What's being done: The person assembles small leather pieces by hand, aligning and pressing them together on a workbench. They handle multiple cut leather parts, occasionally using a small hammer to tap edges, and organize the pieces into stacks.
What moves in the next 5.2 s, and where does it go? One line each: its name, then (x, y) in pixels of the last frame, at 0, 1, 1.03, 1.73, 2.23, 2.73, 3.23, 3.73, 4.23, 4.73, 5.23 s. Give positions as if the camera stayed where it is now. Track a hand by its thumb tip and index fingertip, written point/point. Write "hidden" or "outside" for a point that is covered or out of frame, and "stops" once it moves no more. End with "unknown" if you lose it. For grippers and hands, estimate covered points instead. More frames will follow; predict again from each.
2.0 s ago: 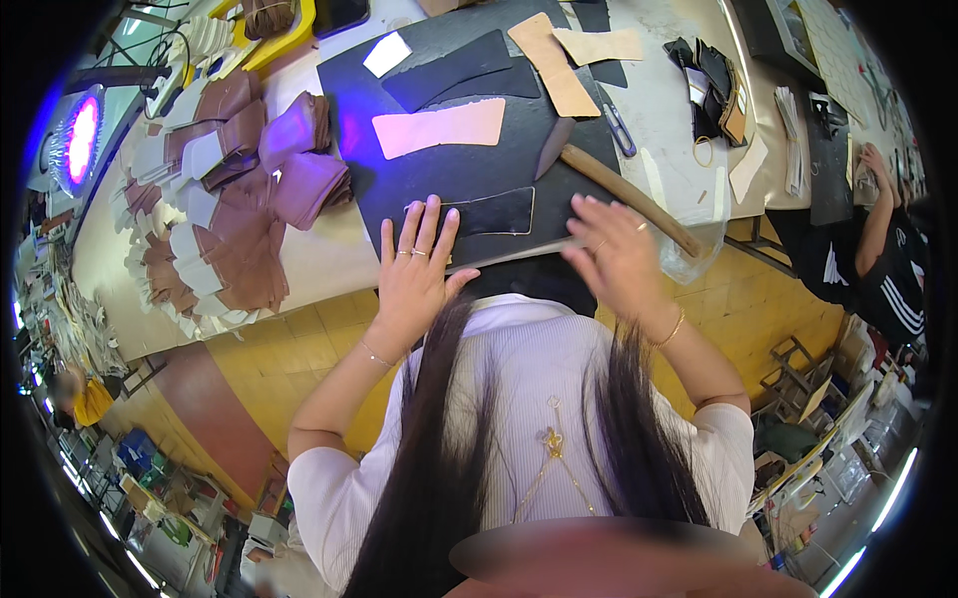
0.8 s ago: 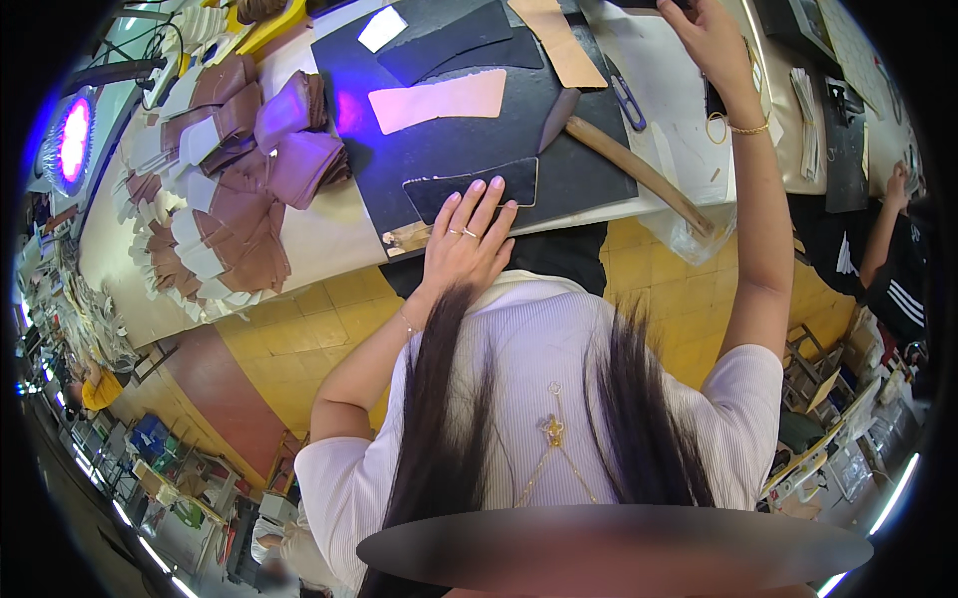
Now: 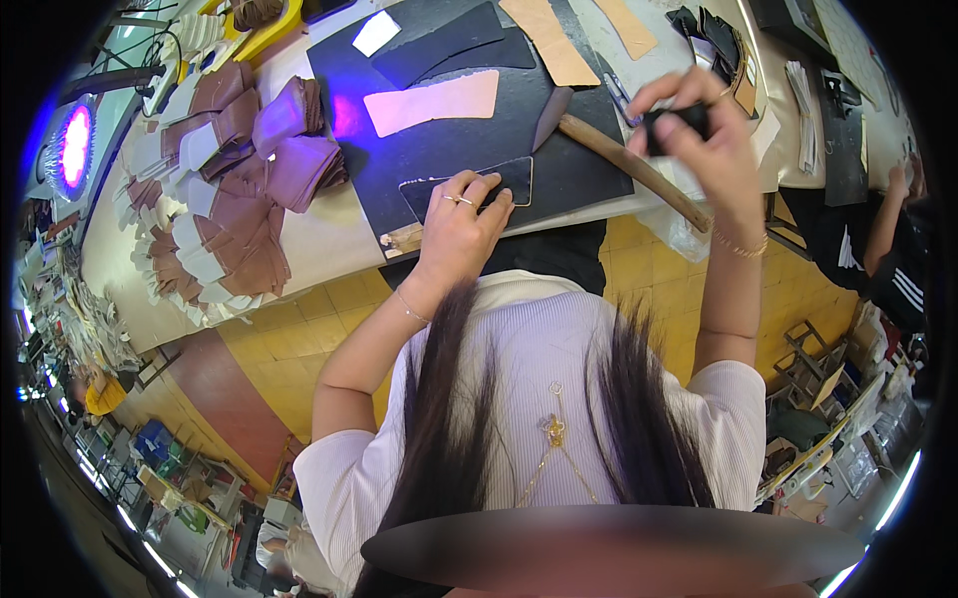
black leather piece: (677, 126) (562, 226) (564, 224) (563, 220) (569, 220) (545, 204) (465, 139) (443, 107) (440, 108) (454, 133) (446, 123)
left hand: (503, 210)/(506, 194) (504, 211)/(505, 198) (505, 210)/(505, 197) (507, 200)/(506, 183) (507, 201)/(507, 182) (542, 225)/(528, 187) (400, 140)/(397, 136) (388, 114)/(384, 131) (390, 114)/(385, 134) (409, 148)/(395, 167) (399, 138)/(398, 157)
right hand: (654, 115)/(655, 111) (540, 225)/(542, 213) (542, 224)/(543, 212) (542, 217)/(542, 203) (548, 215)/(549, 200) (528, 172)/(543, 156) (520, 138)/(528, 137) (496, 89)/(515, 100) (498, 87)/(519, 97) (511, 106)/(537, 99) (497, 93)/(524, 99)

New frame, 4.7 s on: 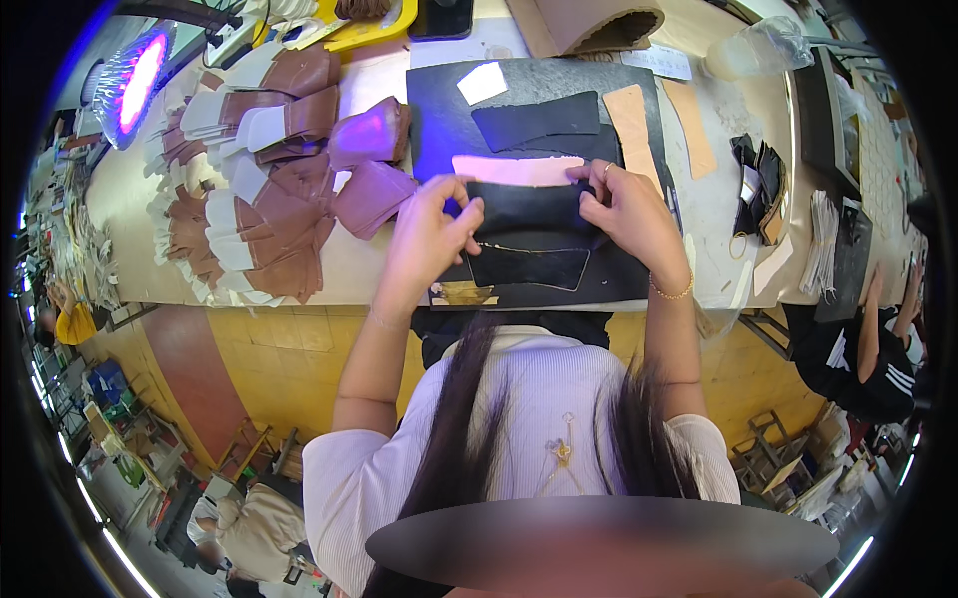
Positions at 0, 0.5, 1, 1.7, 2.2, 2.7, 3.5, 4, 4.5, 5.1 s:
wooden-handled hammer: (700, 318) (700, 318) (700, 318) (700, 318) (700, 318) (649, 260) (624, 209) (608, 190) (566, 199) (512, 195)
black leather piece: (527, 206) (520, 192) (519, 188) (521, 186) (526, 182) (513, 182) stops
left hand: (481, 206)/(461, 219) (473, 192)/(464, 208) (473, 190)/(465, 208) (470, 206)/(455, 209) (505, 239)/(492, 181) (485, 238)/(484, 199) (483, 233)/(483, 200) stops
right hand: (583, 195)/(607, 196) (573, 179)/(594, 190) (571, 178)/(590, 188) (566, 179)/(582, 151) (569, 250)/(599, 184) (639, 256)/(646, 221) (629, 216)/(625, 173) (631, 198)/(613, 152) (587, 201)/(569, 157) (551, 185)/(518, 141)

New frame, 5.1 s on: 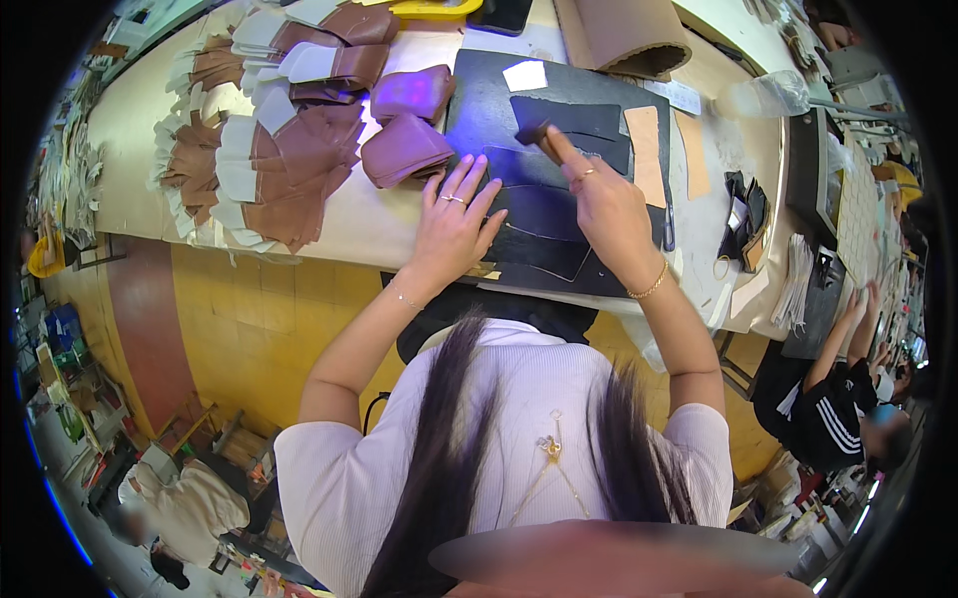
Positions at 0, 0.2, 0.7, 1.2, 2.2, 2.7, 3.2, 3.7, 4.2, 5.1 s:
wooden-handled hammer: (557, 157) (539, 159) (509, 178) (519, 207) (606, 209) (618, 273) (604, 295) (580, 290) (524, 288) (513, 232)
left hand: (499, 213)/(497, 180) (499, 215)/(496, 183) (496, 210)/(486, 194) (465, 203)/(466, 184) (499, 218)/(499, 184) (529, 307)/(543, 273) (523, 302)/(538, 270) (485, 283)/(491, 261) (465, 287)/(465, 272) (501, 296)/(514, 272)
right hand: (569, 176)/(552, 128) (561, 178)/(533, 128) (540, 192)/(506, 144) (547, 224)/(515, 182) (607, 224)/(606, 184) (622, 287)/(619, 249) (610, 310)/(603, 273) (596, 303)/(576, 268) (549, 296)/(517, 265) (537, 247)/(505, 203)

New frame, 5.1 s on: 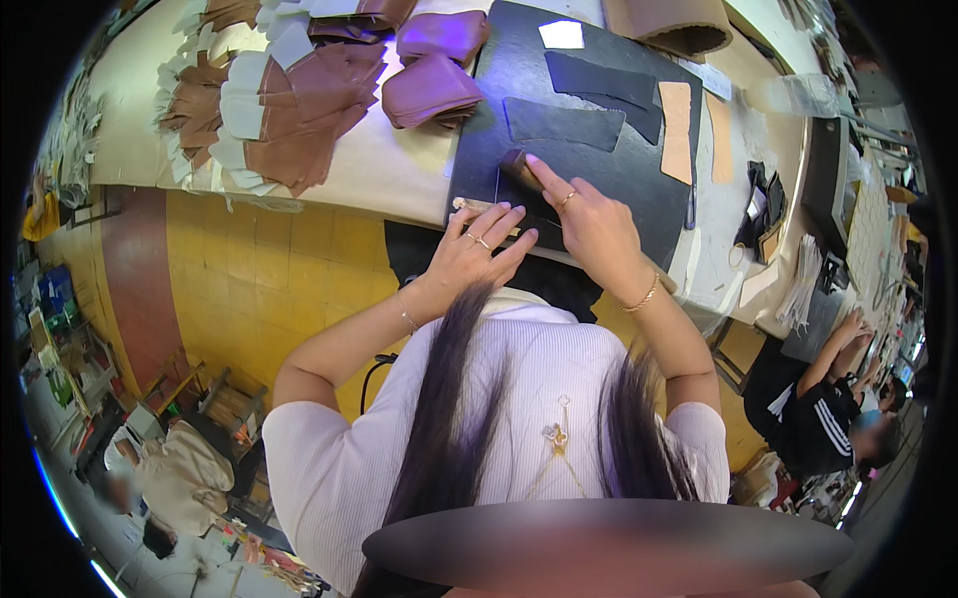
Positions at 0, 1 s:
wooden-handled hammer: (542, 185) (641, 248)
right hand: (559, 207)/(532, 157) (633, 261)/(638, 222)

